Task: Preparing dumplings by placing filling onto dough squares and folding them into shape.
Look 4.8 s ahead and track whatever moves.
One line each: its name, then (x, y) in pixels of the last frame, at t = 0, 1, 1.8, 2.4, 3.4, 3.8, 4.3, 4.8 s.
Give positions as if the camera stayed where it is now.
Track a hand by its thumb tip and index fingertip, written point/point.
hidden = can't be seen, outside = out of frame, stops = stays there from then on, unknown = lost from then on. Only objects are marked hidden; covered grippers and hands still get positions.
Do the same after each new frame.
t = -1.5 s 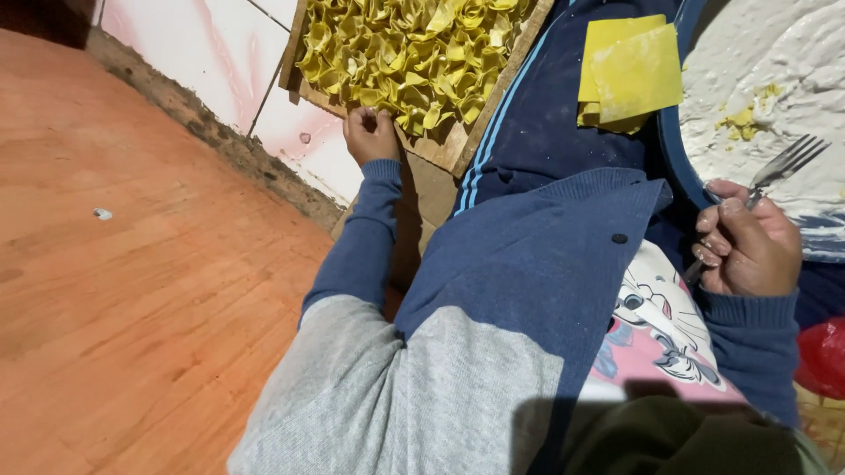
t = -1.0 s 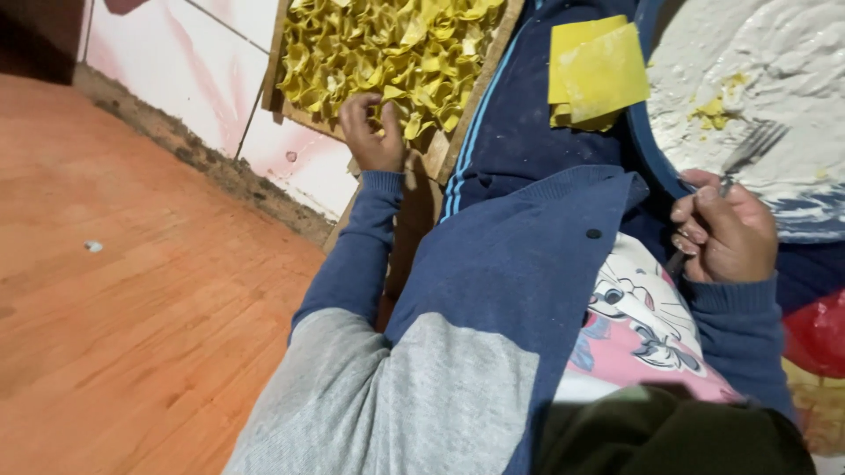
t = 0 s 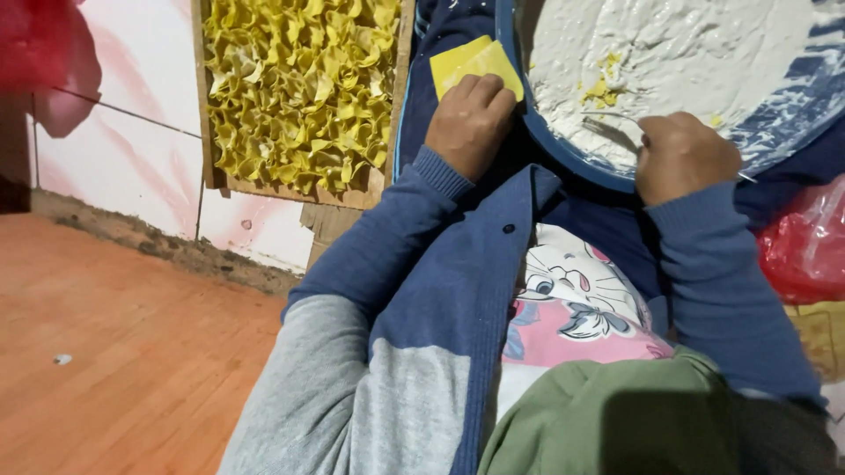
metal fork: (634, 121) (634, 141) (611, 139) (606, 152) (615, 127) (624, 136) (635, 143) (655, 131)
yellow dough square: (488, 70) (511, 87) (507, 83) (502, 79) (565, 107) (554, 100) (565, 121) (557, 140)
left hand: (508, 105)/(506, 99) (493, 86)/(507, 70) (473, 78)/(491, 71) (462, 72)/(486, 64) (528, 83)/(549, 83) (513, 75)/(535, 75) (537, 92)/(561, 112) (536, 103)/(559, 117)
right hand: (657, 142)/(647, 124) (658, 152)/(647, 142) (627, 148)/(624, 136) (619, 155)/(613, 145) (618, 135)/(619, 126) (636, 145)/(636, 139) (680, 146)/(658, 136) (690, 137)/(677, 126)

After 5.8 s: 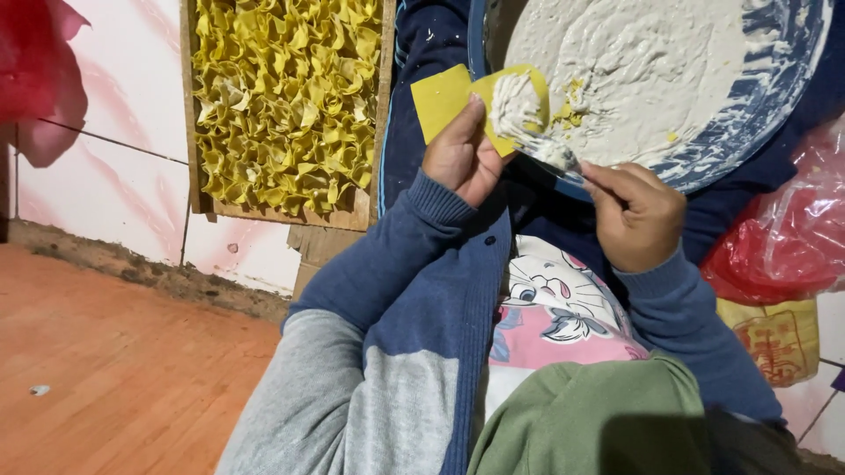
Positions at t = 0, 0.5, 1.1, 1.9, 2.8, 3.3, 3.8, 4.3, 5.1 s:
metal fork: (574, 166) (585, 149) (646, 130) (632, 98) (584, 143) (584, 147) (617, 161) (626, 158) (648, 144)
yellow dough square: (512, 110) (523, 120) (517, 102) (584, 170) (527, 106) (524, 109) (517, 104) (552, 145) (560, 161)
left hand: (477, 99)/(497, 86) (485, 107)/(509, 110) (468, 100)/(500, 91) (516, 132)/(563, 135) (482, 101)/(517, 90) (475, 97)/(519, 88) (463, 91)/(508, 82) (508, 119)/(544, 123) (520, 134)/(551, 143)
right hand: (587, 175)/(580, 167) (602, 166)/(598, 146) (615, 155)/(615, 135) (658, 124)/(623, 109) (615, 169)/(590, 132) (617, 171)/(593, 138) (629, 182)/(625, 152) (677, 154)/(652, 142) (693, 145)/(668, 129)

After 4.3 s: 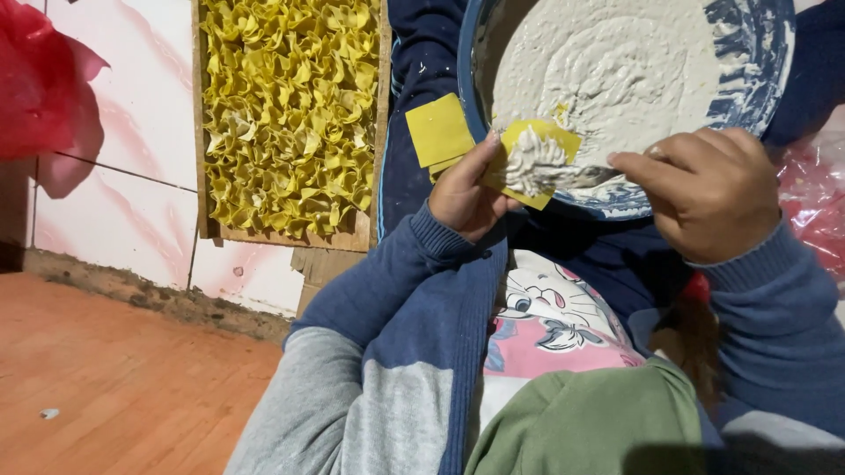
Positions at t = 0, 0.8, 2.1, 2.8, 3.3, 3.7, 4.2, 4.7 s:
metal fork: (601, 173) (621, 159) (591, 171) (615, 165) (544, 173) (515, 173) stops
yellow dough square: (532, 162) (541, 177) (520, 140) (510, 138) (500, 132) stops
left hand: (490, 139)/(524, 143) (502, 154)/(533, 161) (475, 136)/(509, 130) (471, 140)/(506, 123) (459, 125)/(492, 113) (469, 132)/(495, 119) stops
right hand: (647, 168)/(623, 157) (664, 160)/(638, 145) (606, 197)/(598, 159) (631, 184)/(628, 165) (570, 192)/(547, 174) (546, 195)/(520, 171) stops

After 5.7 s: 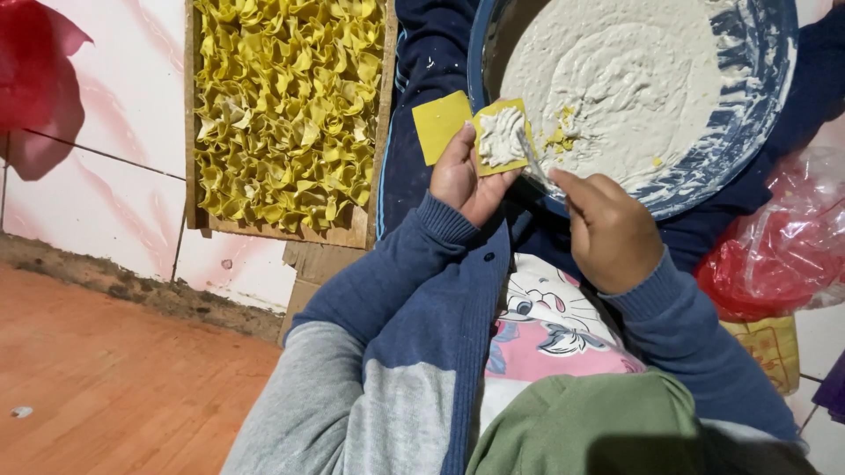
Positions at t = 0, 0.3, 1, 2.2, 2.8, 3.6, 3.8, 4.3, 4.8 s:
metal fork: (547, 182) (542, 187) (571, 173) (584, 203) (583, 192) (605, 179) (596, 182) (576, 191) (612, 178)
yellow dough square: (502, 137) (507, 137) (509, 141) (539, 181) (533, 199) (554, 180) (553, 183) (543, 188) (545, 182)
left hand: (467, 121)/(503, 115) (469, 114)/(505, 109) (475, 130)/(509, 116) (524, 152)/(553, 161) (524, 152)/(559, 164) (540, 180)/(557, 159) (545, 186)/(555, 163) (544, 190)/(547, 169) (529, 188)/(546, 170)
right hand: (576, 195)/(549, 173) (580, 204)/(546, 177) (609, 201)/(585, 169) (563, 167)/(562, 171) (568, 184)/(567, 179) (566, 175)/(575, 177) (559, 179)/(570, 180) (559, 185)/(560, 180) (594, 185)/(591, 169)

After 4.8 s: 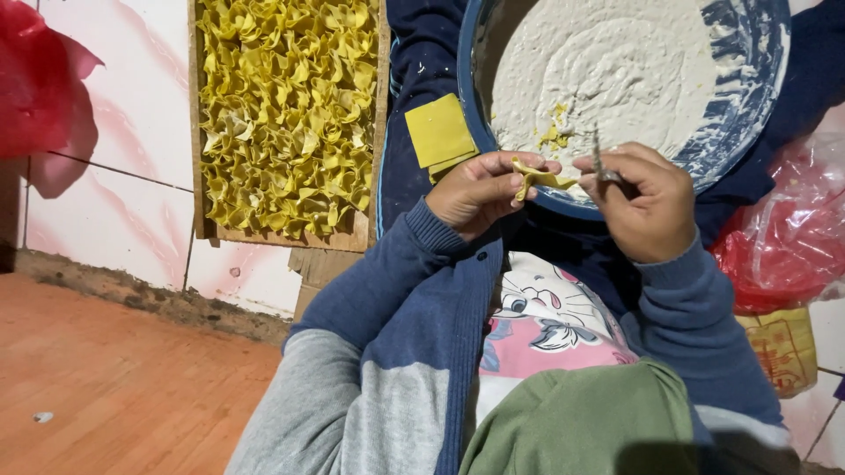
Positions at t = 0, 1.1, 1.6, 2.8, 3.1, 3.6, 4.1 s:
metal fork: (603, 172) (587, 159) (576, 170) (571, 158) (572, 159) stops
yellow dough square: (536, 178) (549, 180) (551, 180) (530, 179) (527, 184) (536, 192) (351, 176)
left hand: (520, 184)/(537, 166) (543, 196)/(544, 161) (540, 202)/(552, 155) (529, 187)/(525, 173) (529, 191)/(534, 149) (532, 196)/(539, 187) (351, 178)/(344, 174)
right hand: (586, 179)/(582, 163) (545, 208)/(567, 176) (565, 177)/(562, 177) (548, 176)/(548, 173) (543, 176)/(543, 175) (549, 181)/(547, 170) (582, 182)/(574, 149)

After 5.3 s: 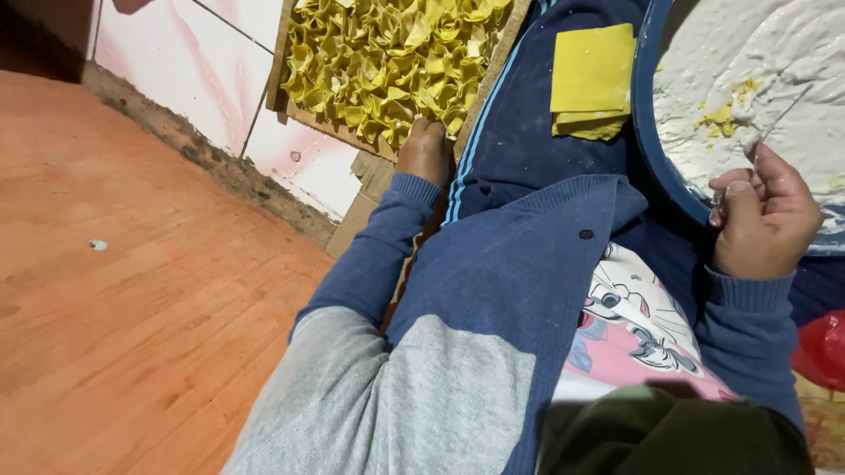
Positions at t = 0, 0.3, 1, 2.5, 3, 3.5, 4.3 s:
metal fork: (755, 148) (753, 150) (762, 150) (655, 102) (652, 103) (658, 101) (680, 101)
yellow dough square: (591, 70) (591, 70) (603, 64) (604, 98) (604, 116) (602, 106) (511, 62)
left hand: (445, 141)/(442, 137) (442, 139)/(441, 141) (609, 117)/(611, 96) (614, 84)/(614, 82) (623, 121)/(619, 106) (609, 108)/(609, 102) (500, 29)/(539, 3)
right hand: (739, 186)/(753, 145) (735, 186)/(751, 145) (751, 185)/(758, 154) (613, 114)/(623, 114) (628, 110)/(630, 120) (640, 101)/(639, 120) (651, 116)/(653, 118)

